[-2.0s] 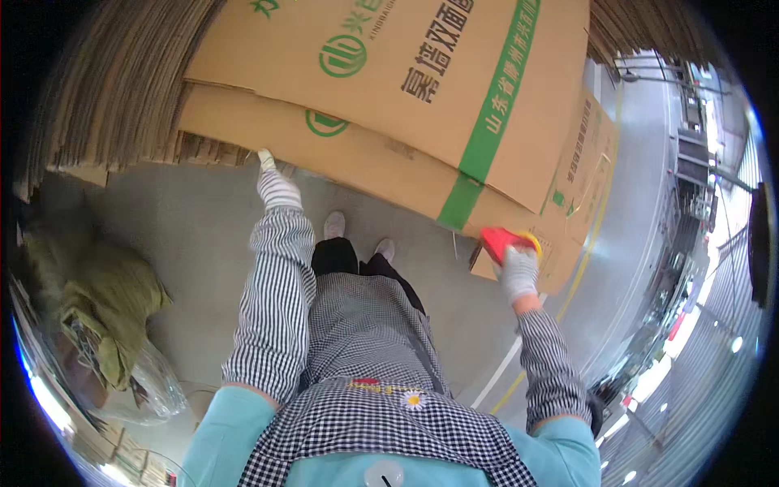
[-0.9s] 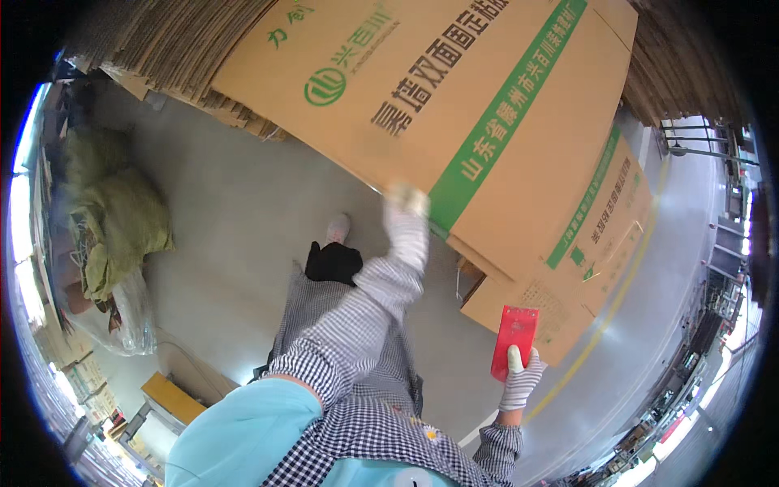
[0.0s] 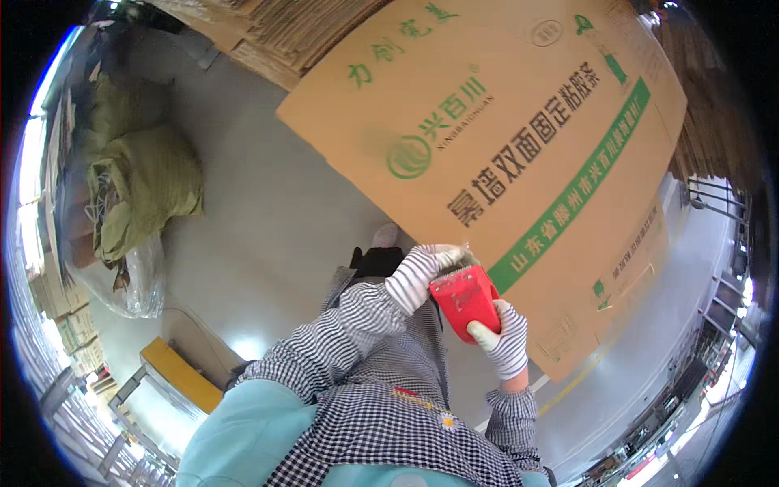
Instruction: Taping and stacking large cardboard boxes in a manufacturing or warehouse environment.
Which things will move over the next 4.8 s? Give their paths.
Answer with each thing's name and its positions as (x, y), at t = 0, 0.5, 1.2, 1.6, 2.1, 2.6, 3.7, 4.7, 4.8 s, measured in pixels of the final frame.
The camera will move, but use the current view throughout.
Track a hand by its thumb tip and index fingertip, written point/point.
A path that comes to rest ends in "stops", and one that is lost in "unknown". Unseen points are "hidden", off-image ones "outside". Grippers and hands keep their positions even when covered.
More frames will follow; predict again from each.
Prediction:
red tape dispenser: (466, 301) (441, 272) (505, 328) (535, 284) (530, 276) (538, 290) (487, 381) (485, 449) (484, 445)
flattened printed cardboard box: (523, 140) (525, 142) (518, 130) (530, 140) (530, 140) (530, 118) (569, 102) (457, 352) (461, 341)
left hand: (457, 250)/(469, 254) (343, 165)/(340, 167) (319, 160)/(325, 163) (433, 208)/(408, 180) (493, 276)/(489, 271) (300, 130)/(322, 128) (387, 146)/(402, 151) (328, 348)/(339, 338) (327, 344)/(338, 334)
right hand: (468, 324)/(485, 310) (438, 284)/(463, 288) (501, 335)/(518, 331) (526, 295)/(542, 298) (525, 283)/(534, 283) (540, 294)/(540, 290) (492, 393)/(489, 378) (476, 454)/(486, 451) (472, 450)/(484, 446)

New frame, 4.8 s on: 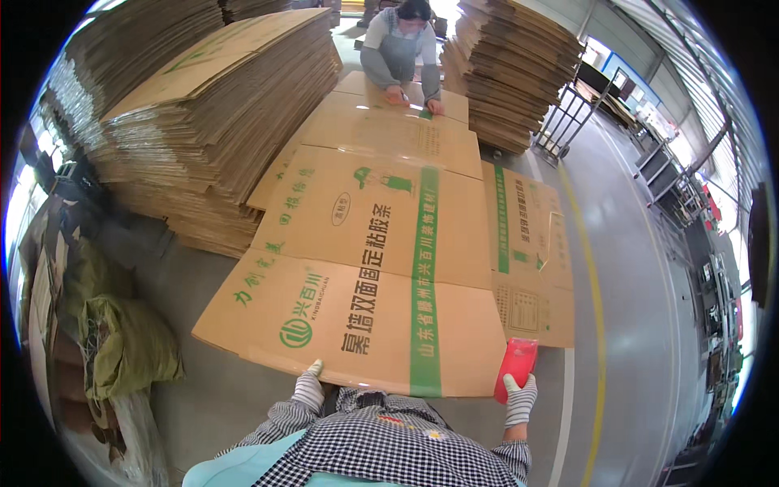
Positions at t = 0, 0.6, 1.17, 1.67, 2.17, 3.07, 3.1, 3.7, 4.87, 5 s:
red tape dispenser: (516, 368) (503, 375) (500, 365) (501, 313) (514, 356) (545, 326) (546, 325) (517, 277) (370, 148) (371, 146)
flattened printed cardboard box: (374, 250) (375, 235) (378, 217) (386, 179) (387, 151) (322, 229) (324, 233) (311, 253) stops
flattened printed cardboard box: (392, 106) (392, 106) (392, 106) hidden hidden (370, 140) (371, 144) (367, 156) (357, 122) (357, 122)
left hand: (321, 364)/(329, 363) (328, 356)/(327, 359) (318, 357)/(314, 355) (334, 258)/(331, 260) (343, 223)/(333, 221) (381, 228)/(382, 216) (378, 230)/(380, 218) (426, 273)/(422, 255) (354, 136)/(369, 142) (356, 137)/(363, 142)
right hand: (510, 378)/(522, 372) (495, 385)/(512, 379) (491, 375)/(506, 370) (491, 323)/(504, 319) (507, 357)/(516, 361) (544, 324)/(546, 327) (545, 323)/(547, 326) (523, 273)/(522, 275) (375, 144)/(379, 149) (375, 142)/(379, 147)

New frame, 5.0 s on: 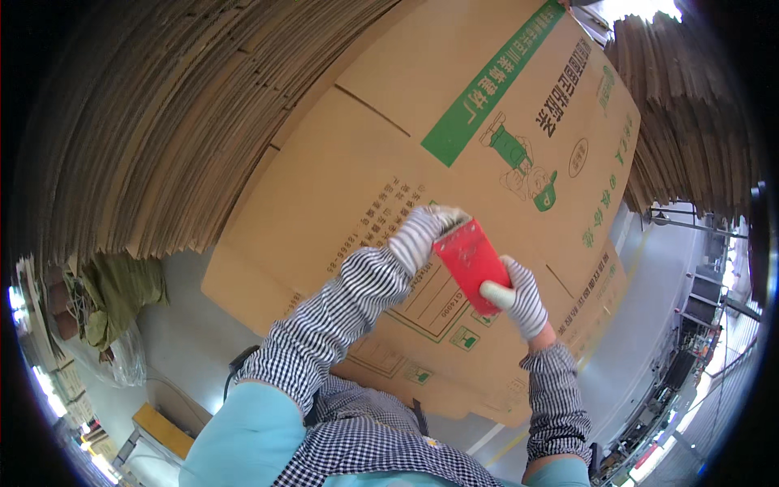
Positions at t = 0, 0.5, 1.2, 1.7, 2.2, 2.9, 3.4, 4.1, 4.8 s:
red tape dispenser: (472, 264) (505, 220) (579, 269) (488, 334) (472, 308) (512, 318) (538, 362) (509, 411) hidden
flattened printed cardboard box: (274, 298) (274, 298) (274, 298) (274, 298) (274, 298) (274, 298) (274, 298) (274, 298) (293, 331)
flattened printed cardboard box: (469, 164) (469, 164) (469, 164) (469, 164) (469, 164) (469, 164) (526, 176) (479, 351) (470, 286)
left hand: (460, 206)/(467, 221) (409, 122)/(399, 112) (369, 112)/(381, 115) (467, 292)/(489, 301) (348, 202)/(342, 194) (346, 195)/(353, 197) (366, 176)/(376, 180) (327, 332)/(325, 315) (343, 385)/(339, 367)
right hand: (482, 284)/(486, 266) (508, 218)/(518, 221) (556, 275)/(562, 270) (499, 346)/(500, 334) (473, 312)/(485, 305) (514, 316)/(526, 313) (542, 359)/(542, 362) (513, 408)/(509, 407) (501, 402)/(494, 389)

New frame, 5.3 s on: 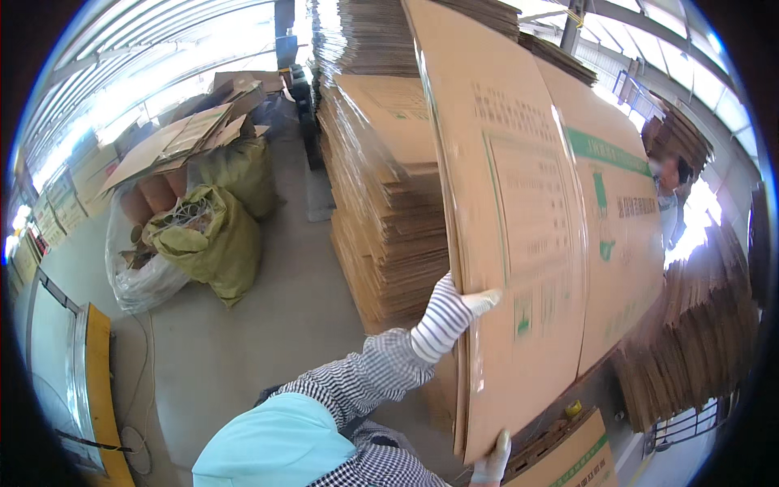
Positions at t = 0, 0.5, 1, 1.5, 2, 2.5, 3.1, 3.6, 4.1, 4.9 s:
red tape dispenser: hidden (468, 364) (482, 465) (490, 429) outside outside outside outside outside outside
flattened printed cardboard box: (460, 365) (402, 187) (404, 174) hidden hidden hidden hidden hidden hidden hidden
flattened printed cardboard box: (578, 225) (480, 115) (491, 126) (492, 119) (581, 152) hidden hidden hidden hidden hidden
flattened printed cardboard box: (572, 463) (572, 463) (572, 463) (572, 463) (572, 463) (572, 463) outside outside outside outside
left hand: (490, 286)/(484, 262) (386, 112)/(377, 107) (409, 114)/(400, 95) (445, 171)/(455, 141) (486, 387)/(489, 386) outside outside outside outside outside/(514, 486)
right hand: (509, 433)/(498, 419) (472, 373)/(472, 366) (488, 462)/(487, 458) (489, 434)/(492, 430) outside outside outside outside outside outside

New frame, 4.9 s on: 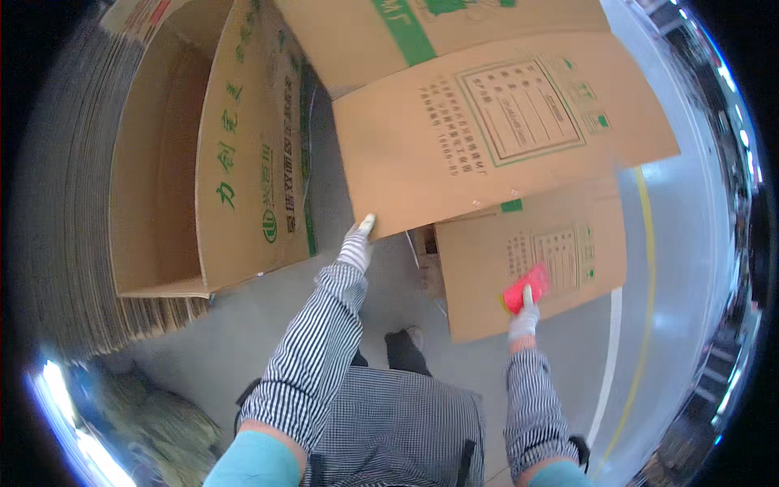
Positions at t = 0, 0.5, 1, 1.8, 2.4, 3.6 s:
red tape dispenser: (525, 289) (515, 328) (455, 357) (144, 406) (323, 430) (232, 374)
flattened printed cardboard box: (469, 73) (423, 79) (432, 53) (293, 396) (309, 344) (200, 344)
flattened printed cardboard box: hidden (331, 159) (311, 278) (142, 152) (220, 179) (227, 180)
left hand: (367, 219)/(363, 212) (376, 178)/(370, 181) (335, 311)/(335, 291) (210, 409)/(200, 383) (234, 335)/(248, 341) (176, 346)/(170, 344)
right hand: (527, 282)/(526, 279) (524, 329)/(521, 325) (519, 272)/(503, 256) (151, 437)/(136, 386) (322, 447)/(330, 418) (227, 381)/(242, 365)

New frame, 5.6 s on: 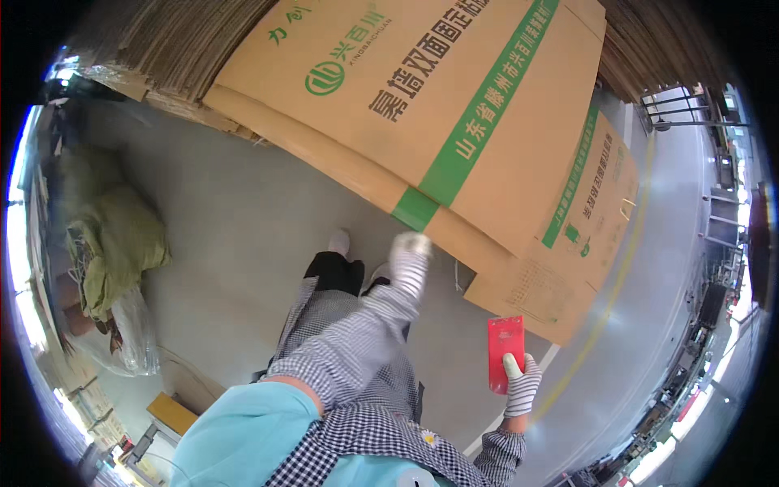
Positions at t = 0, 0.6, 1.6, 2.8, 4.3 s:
red tape dispenser: (505, 352) (499, 279) (367, 211) (503, 203) (430, 278)
flattened printed cardboard box: (438, 55) (420, 60) (433, 51) stops
left hand: (425, 244)/(423, 244) (342, 147)/(344, 156) (261, 132)/(253, 128) (333, 150)/(310, 137) (297, 222)/(304, 191)
right hand: (505, 352)/(510, 353) (515, 288)/(505, 276) (364, 217)/(394, 212) (493, 223)/(517, 221) (446, 284)/(432, 272)

